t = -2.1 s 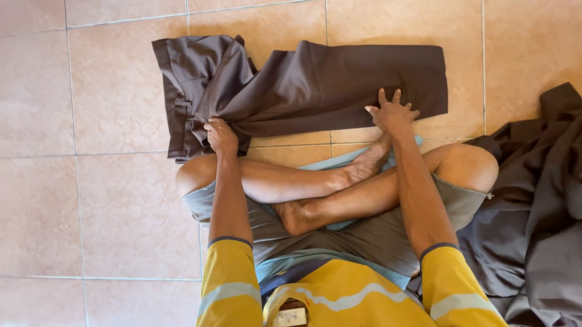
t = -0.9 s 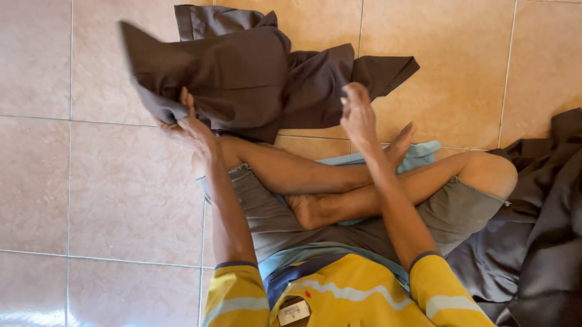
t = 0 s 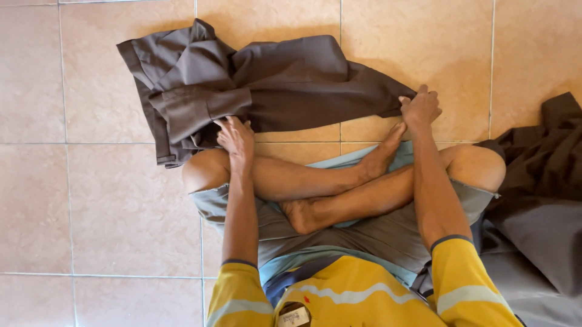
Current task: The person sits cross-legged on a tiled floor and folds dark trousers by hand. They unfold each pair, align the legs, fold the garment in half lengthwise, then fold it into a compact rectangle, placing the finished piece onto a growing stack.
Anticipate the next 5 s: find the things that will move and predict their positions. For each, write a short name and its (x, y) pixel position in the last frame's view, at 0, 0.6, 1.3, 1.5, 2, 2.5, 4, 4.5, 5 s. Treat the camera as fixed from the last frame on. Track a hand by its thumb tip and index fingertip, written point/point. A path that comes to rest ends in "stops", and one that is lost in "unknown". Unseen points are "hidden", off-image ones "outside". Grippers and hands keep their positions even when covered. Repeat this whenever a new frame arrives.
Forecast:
dark brown trousers: (264, 89) (280, 86) (280, 88) (278, 71) (290, 77) (285, 84) (296, 83) (296, 91) (298, 88)
left hand: (248, 121)/(226, 115) (254, 114)/(214, 102) (274, 131)/(275, 133) (251, 105)/(248, 93) (257, 134)/(254, 131) (272, 108)/(239, 93) (163, 118)/(161, 109) (359, 149)/(360, 140) (324, 90)/(305, 61)
right hand: (404, 99)/(423, 88) (456, 77)/(475, 93) (456, 35)/(447, 34) (458, 33)/(447, 31) (470, 88)/(465, 85) (394, 97)/(414, 107) (382, 106)/(406, 81) stops

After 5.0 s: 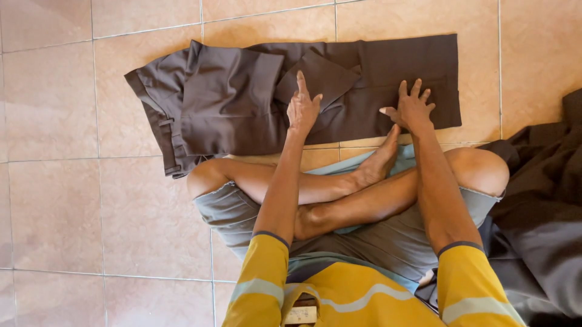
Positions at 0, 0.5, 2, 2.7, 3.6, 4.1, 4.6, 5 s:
dark brown trousers: (296, 98) (300, 95) (286, 93) (294, 92) (273, 91) (287, 90) (279, 91) (260, 95)
left hand: (319, 98)/(299, 73) (311, 147)/(297, 129) (299, 135)/(301, 136) (301, 141)/(304, 137) (311, 147)/(317, 125) (312, 149)/(318, 126) stops
right hand: (384, 112)/(405, 83) (346, 77)/(348, 76) (456, 99)/(459, 100) (461, 94)/(461, 91) (413, 69)/(417, 84) (427, 75)/(459, 69) (434, 81)/(434, 79) (379, 75)/(394, 70)

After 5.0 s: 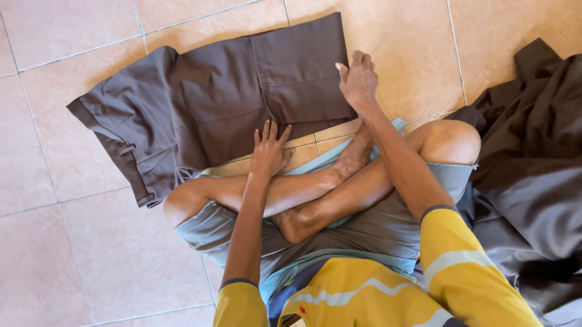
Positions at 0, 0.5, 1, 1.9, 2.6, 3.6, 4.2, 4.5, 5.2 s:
dark brown trousers: (223, 104) (273, 91) (272, 95) (260, 96) (271, 90) (292, 94) (252, 99) (209, 114) (256, 96)
left hand: (292, 150)/(290, 126) (293, 152)/(289, 127) (296, 153)/(292, 127) (288, 123)/(282, 119) (276, 124)/(269, 119) (223, 114)/(205, 100) (271, 124)/(278, 119) (260, 146)/(272, 138) (285, 150)/(289, 145)
right hand: (341, 63)/(355, 55) (402, 56)/(420, 49) (342, 83)/(346, 73) (390, 58)/(405, 60) (379, 43)/(391, 45) (408, 63)/(424, 73) (287, 35)/(301, 43) (210, 92)/(219, 90) (312, 120)/(326, 105)

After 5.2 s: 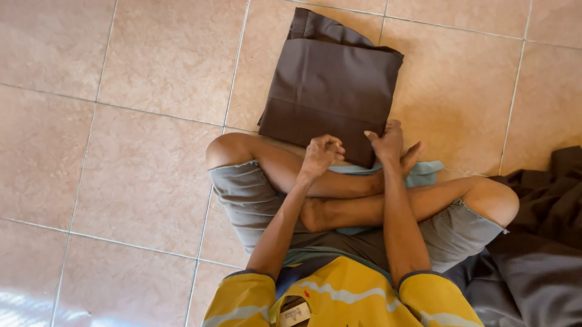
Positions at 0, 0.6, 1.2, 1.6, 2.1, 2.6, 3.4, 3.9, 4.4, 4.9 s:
dark brown trousers: (332, 89) (332, 88) (329, 80) (336, 84) (338, 80) (352, 53) (331, 78) (333, 78) (366, 66) (370, 59)
left hand: (337, 145)/(342, 143) (363, 142)/(336, 105) (357, 142)/(334, 104) (289, 97)/(259, 85) (294, 57)/(296, 43) (350, 97)/(353, 96) (313, 131)/(308, 128) (319, 134)/(314, 133) (300, 111)/(289, 109) (326, 113)/(323, 113)
right hand: (368, 131)/(386, 124) (380, 81)/(392, 73) (358, 105)/(373, 85) (357, 110)/(372, 94) (358, 121)/(380, 102) (399, 117)/(391, 117) (350, 127)/(353, 134) (343, 134)/(343, 140) (397, 132)/(390, 122) (342, 126)/(348, 130)

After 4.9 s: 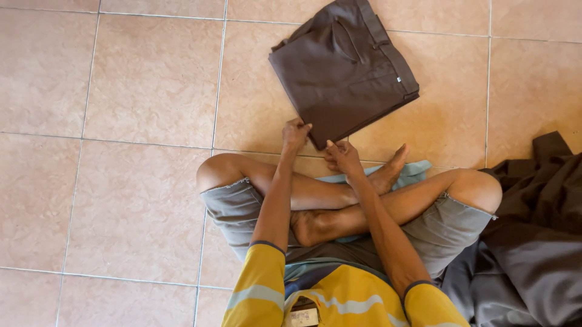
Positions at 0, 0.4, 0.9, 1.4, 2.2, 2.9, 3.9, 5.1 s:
dark brown trousers: (346, 73) (349, 92) (354, 98) (355, 99) (352, 99) (353, 101) (353, 101) (324, 103)
left hand: (310, 127)/(308, 128) (294, 131)/(288, 127) (303, 139)/(305, 142) (318, 145)/(314, 141) (299, 144)/(298, 141) (311, 156)/(298, 148) (291, 154)/(285, 147) (297, 139)/(275, 121)
right hand: (327, 139)/(334, 141) (368, 155)/(387, 127) (354, 135)/(371, 118) (354, 135)/(371, 116) (354, 136)/(370, 116) (353, 137)/(370, 117) (352, 137)/(370, 117) (376, 115)/(391, 106)

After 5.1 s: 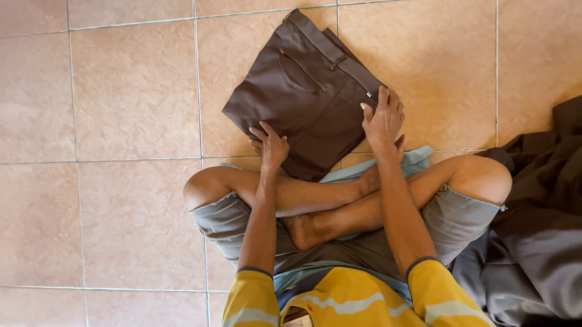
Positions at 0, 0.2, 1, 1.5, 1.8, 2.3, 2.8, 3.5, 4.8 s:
dark brown trousers: (307, 98) (303, 87) (307, 94) (309, 99) (311, 94) (312, 92) (314, 93) (310, 99) (49, 285)
left hand: (285, 138)/(261, 122) (258, 109)/(250, 91) (273, 123)/(256, 108) (287, 114)/(258, 105) (286, 113)/(253, 105) (282, 116)/(247, 113) (268, 115)/(243, 116) (264, 127)/(254, 120) (83, 326)/outside
right hand: (363, 107)/(378, 95) (354, 124)/(371, 116) (364, 117)/(376, 115) (330, 122)/(347, 102) (330, 120)/(348, 100) (331, 120)/(348, 100) (357, 114)/(379, 113) (362, 98)/(374, 108) (61, 229)/(40, 214)

